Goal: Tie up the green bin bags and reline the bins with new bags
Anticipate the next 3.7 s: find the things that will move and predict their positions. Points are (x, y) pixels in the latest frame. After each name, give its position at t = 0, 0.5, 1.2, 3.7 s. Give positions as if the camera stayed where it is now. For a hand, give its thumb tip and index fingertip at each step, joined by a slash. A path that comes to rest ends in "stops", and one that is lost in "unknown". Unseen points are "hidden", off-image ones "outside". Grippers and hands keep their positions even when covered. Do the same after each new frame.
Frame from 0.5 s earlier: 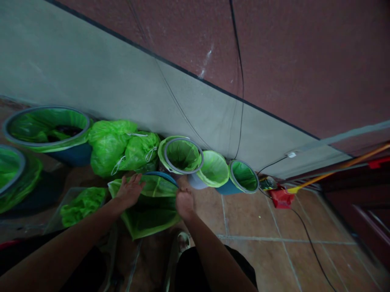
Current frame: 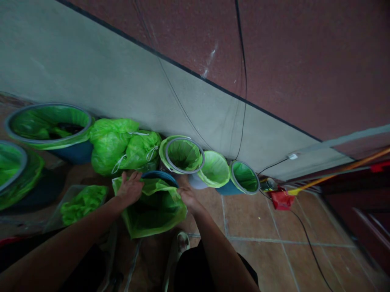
left hand: (139, 190)/(142, 188) (155, 187)/(153, 191) (145, 178)/(144, 182) (141, 172)/(143, 172)
right hand: (178, 191)/(176, 195) (174, 194)/(176, 178) (185, 195)/(184, 192) (184, 198)/(186, 189)

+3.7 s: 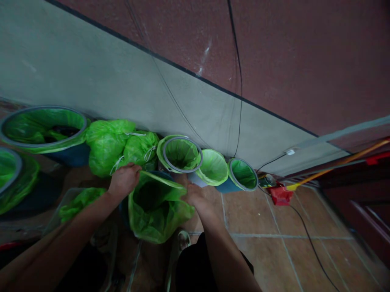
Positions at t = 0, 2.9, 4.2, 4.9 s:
green bin liner: (157, 208) (164, 197) (151, 208) (151, 217)
right hand: (183, 197)/(185, 188) (173, 192)/(176, 173) (179, 185)/(175, 185) (171, 184)/(168, 187)

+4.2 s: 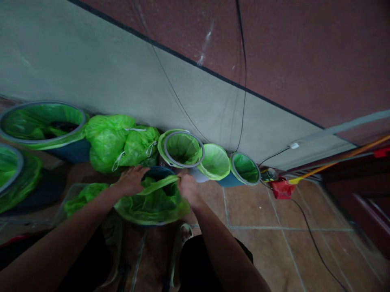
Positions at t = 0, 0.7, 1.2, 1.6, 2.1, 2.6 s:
green bin liner: (154, 203) (154, 211) (153, 210) (151, 201) (154, 207) (156, 208)

